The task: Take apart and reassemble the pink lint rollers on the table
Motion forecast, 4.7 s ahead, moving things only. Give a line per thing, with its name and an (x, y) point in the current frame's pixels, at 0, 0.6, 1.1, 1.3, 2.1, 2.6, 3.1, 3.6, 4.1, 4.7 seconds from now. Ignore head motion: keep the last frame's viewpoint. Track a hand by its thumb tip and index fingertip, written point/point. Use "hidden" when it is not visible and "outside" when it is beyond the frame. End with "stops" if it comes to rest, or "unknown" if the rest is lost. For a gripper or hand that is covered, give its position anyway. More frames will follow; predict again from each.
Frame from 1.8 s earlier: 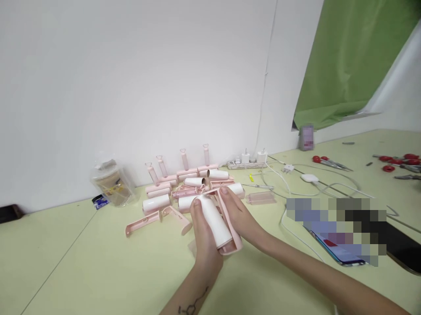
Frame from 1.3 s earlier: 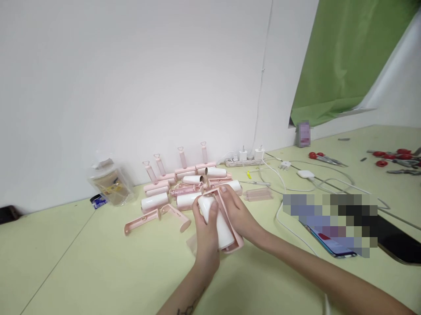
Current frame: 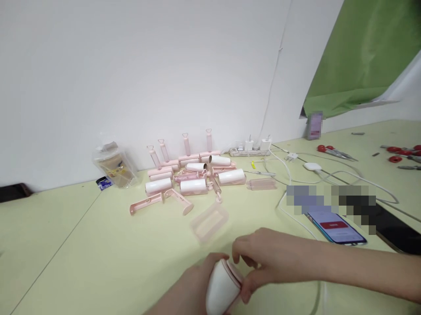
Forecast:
white lint roll: (220, 289) (219, 208) (211, 240) (212, 242) (217, 246) (218, 246) (218, 247) (210, 248) (219, 249) (218, 249)
pink roller frame: (235, 278) (226, 196) (213, 229) (214, 230) (215, 235) (216, 234) (217, 237) (212, 238) (218, 238) (215, 240)
translucent pink roller cover: (209, 223) (206, 225) (215, 248) (216, 248) (218, 251) (218, 252) (219, 253) (214, 253) (221, 254) (220, 253)
translucent pink handle tube: (215, 186) (215, 186) (215, 186) (215, 186) (215, 187) (232, 180) (213, 220) (206, 230) (217, 223) (216, 219)
left hand: (235, 314)/(237, 267) (206, 238)/(191, 209) (205, 252)/(201, 228) (204, 253)/(201, 229) (203, 254)/(198, 224) (205, 257)/(202, 230) (206, 256)/(203, 230) (206, 256)/(204, 228) (206, 259)/(203, 230) (206, 259)/(204, 232)
right hand: (247, 302)/(240, 274) (227, 216)/(224, 196) (222, 233)/(209, 223) (223, 235)/(209, 225) (216, 182)/(217, 183) (226, 175)/(229, 174) (214, 214)/(209, 205) (217, 236)/(207, 237) (226, 224)/(213, 220) (215, 234)/(215, 230)

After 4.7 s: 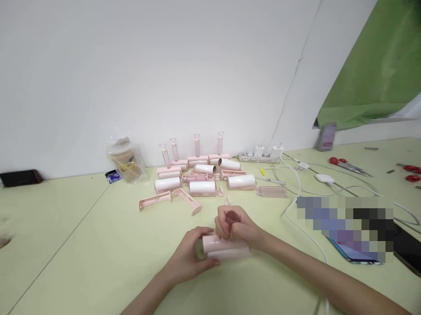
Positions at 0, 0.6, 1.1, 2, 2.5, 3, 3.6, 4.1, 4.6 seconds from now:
white lint roll: (228, 253) (229, 253) (235, 253) (241, 258) (240, 258) (239, 258) (225, 256) (233, 170) (215, 157)
pink roller frame: (225, 243) (229, 241) (238, 243) (242, 248) (241, 248) (241, 248) (227, 248) (237, 162) (215, 152)
translucent pink roller cover: (230, 257) (229, 259) (235, 260) (240, 263) (240, 263) (237, 263) (225, 261) (232, 174) (214, 161)
translucent pink handle tube: (231, 222) (229, 227) (237, 222) (236, 234) (236, 235) (235, 233) (231, 233) (262, 153) (212, 138)
pink heart-shaped handle cap: (228, 200) (229, 201) (238, 201) (237, 209) (236, 209) (233, 209) (231, 213) (284, 144) (208, 129)
left hand: (215, 262)/(213, 234) (219, 253)/(201, 205) (249, 226)/(241, 219) (220, 206)/(235, 228) (238, 208)/(233, 227) (226, 206)/(232, 231) (224, 204)/(241, 232) unknown
right hand: (229, 237)/(230, 233) (228, 205)/(234, 201) (239, 212)/(236, 208) (228, 214)/(227, 227) (230, 217)/(219, 223) (228, 217)/(217, 210) (230, 268)/(220, 218) (240, 172)/(238, 162) (217, 149)/(216, 146)

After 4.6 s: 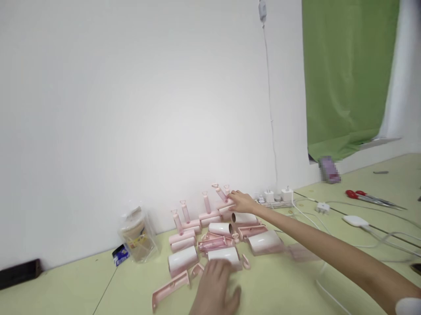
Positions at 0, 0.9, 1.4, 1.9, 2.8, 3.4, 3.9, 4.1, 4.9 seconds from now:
white lint roll: (229, 214) (211, 227) (217, 231) stops
pink roller frame: (228, 208) (210, 222) (215, 224) stops
translucent pink roller cover: (229, 218) (222, 228) (217, 234) stops
translucent pink handle tube: (221, 194) (207, 207) (212, 211) stops
pink heart-shaped handle cap: (216, 186) (204, 195) (209, 199) stops
white lint roll: (223, 256) (223, 256) (236, 292) outside outside (316, 290) outside outside outside
translucent pink roller cover: (235, 267) (235, 267) (241, 306) outside (281, 294) outside outside stops
pink roller frame: (197, 270) (208, 296) outside (216, 311) stops
round pink end cap: hidden hidden hidden hidden outside (296, 296) outside outside (295, 301)
white lint roll with open cardboard core: (221, 228) (230, 242) (226, 243) stops
right hand: (229, 205)/(227, 200) (212, 221)/(211, 216) (248, 296)/(233, 279) outside (281, 279)/(273, 307) (294, 257)/(282, 265) (271, 291)/outside (280, 286)/(262, 301) (289, 286)/(283, 288)

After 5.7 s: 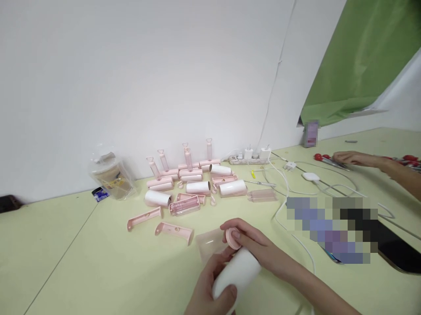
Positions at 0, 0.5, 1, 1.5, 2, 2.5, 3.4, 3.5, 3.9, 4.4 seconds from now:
white lint roll: (236, 277) (233, 280) (253, 279) (206, 199) (199, 200) (208, 209) (256, 202) (256, 197) (218, 200) (216, 203)
pink roller frame: (175, 232) (175, 232) (175, 232) (175, 232) (175, 232) (175, 232) (179, 235) (179, 220) (200, 200) (187, 185)
round pink end cap: (233, 238) (227, 246) (227, 217) (216, 193) (203, 199) (213, 217) (267, 209) (266, 206) (227, 227) (231, 223)
left hand: (239, 287)/(233, 255) (234, 285)/(232, 259) (256, 304)/(227, 232) (206, 195)/(208, 187) (194, 196)/(205, 190) (201, 198)/(210, 195) (172, 235)/(182, 231) (178, 222)/(182, 223) (197, 183)/(201, 173) (194, 182)/(188, 176)
right hand: (233, 229)/(224, 231) (230, 235)/(219, 237) (233, 205)/(222, 200) (228, 206)/(215, 192) (213, 220)/(197, 202) (216, 227)/(209, 197) (263, 203)/(251, 188) (263, 204)/(253, 183) (223, 238)/(218, 174) (228, 233)/(208, 176)

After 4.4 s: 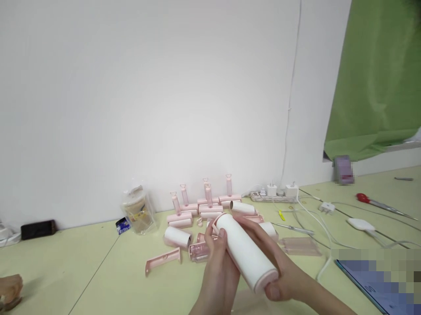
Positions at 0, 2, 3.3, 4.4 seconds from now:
white lint roll: (246, 252) (214, 254) (228, 255) (255, 251)
pink roller frame: (216, 227) (228, 247) (237, 268) (278, 264)
round pink end cap: (267, 282) (223, 287) hidden hidden
left hand: (221, 224)/(213, 215) (210, 222)/(217, 216) (223, 236)/(230, 239) (256, 251)/(252, 248)
right hand: (268, 296)/(234, 218) (229, 288)/(238, 280) (235, 281)/(223, 253) (265, 217)/(253, 216)

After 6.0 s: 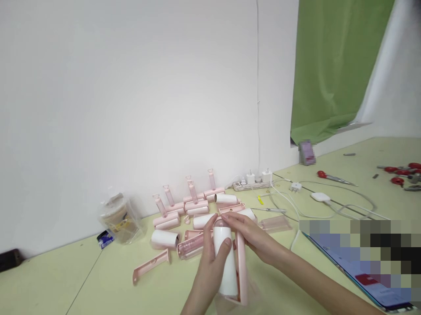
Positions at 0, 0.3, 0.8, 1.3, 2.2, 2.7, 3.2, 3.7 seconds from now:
white lint roll: (226, 261) (224, 260) (222, 258) (226, 262) (214, 257) (212, 255) (216, 257) (210, 245)
pink roller frame: (241, 262) (241, 263) (240, 262) (243, 264) (261, 268) (255, 275) (258, 271) (244, 253)
round pink end cap: hidden hidden hidden hidden (209, 288) (211, 287) (215, 289) (217, 264)
left hand: (227, 234)/(215, 216) (223, 233)/(212, 215) (224, 235)/(211, 215) (226, 235)/(217, 220) (212, 227)/(220, 221) (209, 226)/(219, 230) (213, 226)/(218, 222) (207, 226)/(202, 225)
right hand: (223, 214)/(215, 220) (222, 215)/(214, 220) (219, 219)/(211, 218) (219, 220)/(223, 234) (221, 220)/(220, 229) (220, 217)/(218, 232) (221, 219)/(224, 235) (231, 220)/(221, 212)

